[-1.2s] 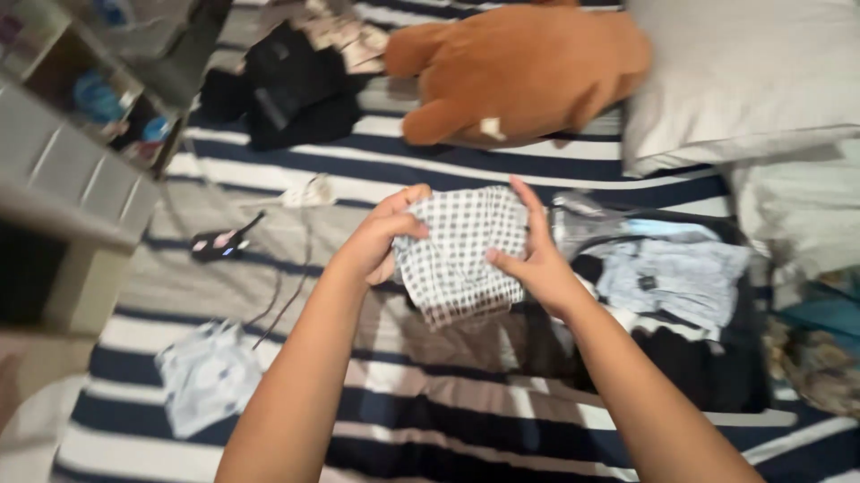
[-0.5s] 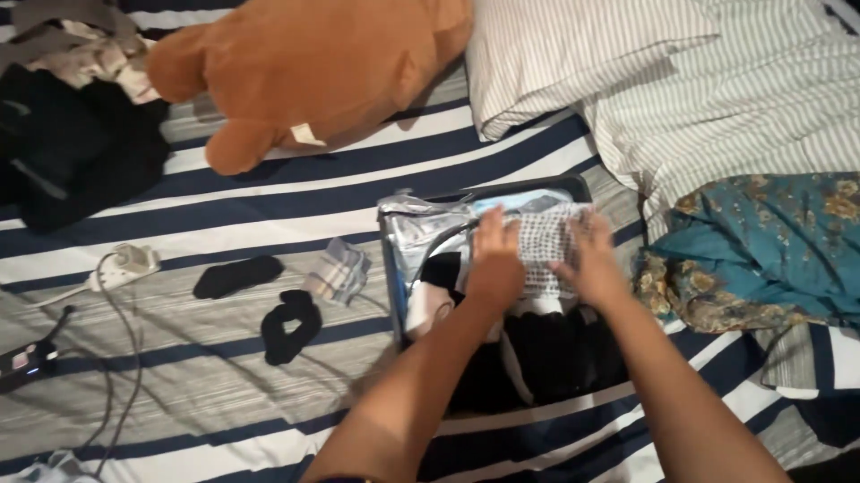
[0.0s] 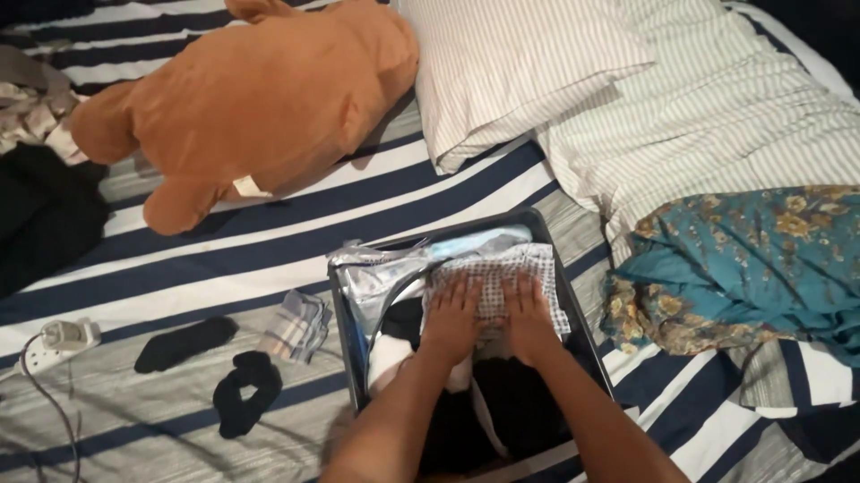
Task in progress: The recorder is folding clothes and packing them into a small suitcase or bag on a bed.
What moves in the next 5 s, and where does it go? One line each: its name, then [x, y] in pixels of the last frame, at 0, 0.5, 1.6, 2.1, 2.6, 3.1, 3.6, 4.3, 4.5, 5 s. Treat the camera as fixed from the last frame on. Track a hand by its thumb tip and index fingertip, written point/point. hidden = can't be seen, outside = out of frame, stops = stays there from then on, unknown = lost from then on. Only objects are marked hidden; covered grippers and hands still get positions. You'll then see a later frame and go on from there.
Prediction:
black-and-white checkered garment: [493, 290] [493, 302] [445, 308] stops
pale blue patterned shorts: hidden hidden outside outside [437, 330] [509, 268] [505, 278] [522, 286] stops
folded black sock: [185, 345] [185, 345] [185, 345] [185, 345] [185, 345] [185, 345] [185, 345] [216, 324] [234, 315] [473, 346]
left hand: [489, 322]/[477, 277] [425, 353]/[437, 313] outside outside [392, 354]/[392, 320] [496, 311]/[495, 267] [463, 332]/[463, 303] [227, 344]/[208, 321] [258, 333]/[233, 310] [481, 368]/[455, 342]
right hand: [497, 318]/[506, 278] [479, 316]/[473, 282] outside/[19, 467] outside [450, 303]/[471, 302] [516, 312]/[517, 263] [510, 313]/[512, 265] [308, 349]/[287, 329] [337, 333]/[320, 295] [545, 384]/[554, 359]

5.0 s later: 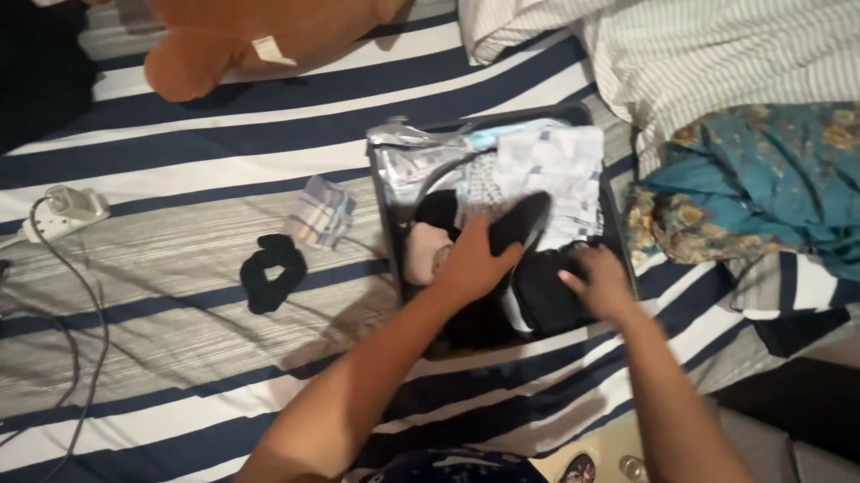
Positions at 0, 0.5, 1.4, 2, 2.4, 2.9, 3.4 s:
folded black sock: [519, 223] [516, 276] hidden hidden hidden hidden hidden
black scrunchie: [273, 272] [273, 272] [286, 260] [408, 169] hidden hidden hidden
small plaid handkerchief: [320, 212] [320, 212] [320, 212] [320, 212] [324, 197] [336, 199] [459, 140]
left hand: [517, 248]/[488, 223] [531, 297]/[510, 305] [295, 282]/[298, 256] [439, 213]/[429, 182] [348, 215]/[309, 188] [338, 202]/[322, 213] [427, 175]/[411, 173]
right hand: [564, 272]/[574, 250] [542, 306]/[555, 245] [390, 310]/[379, 286] [442, 219]/[424, 174] [416, 232]/[412, 208] [445, 213]/[439, 181] [652, 197]/[657, 191]

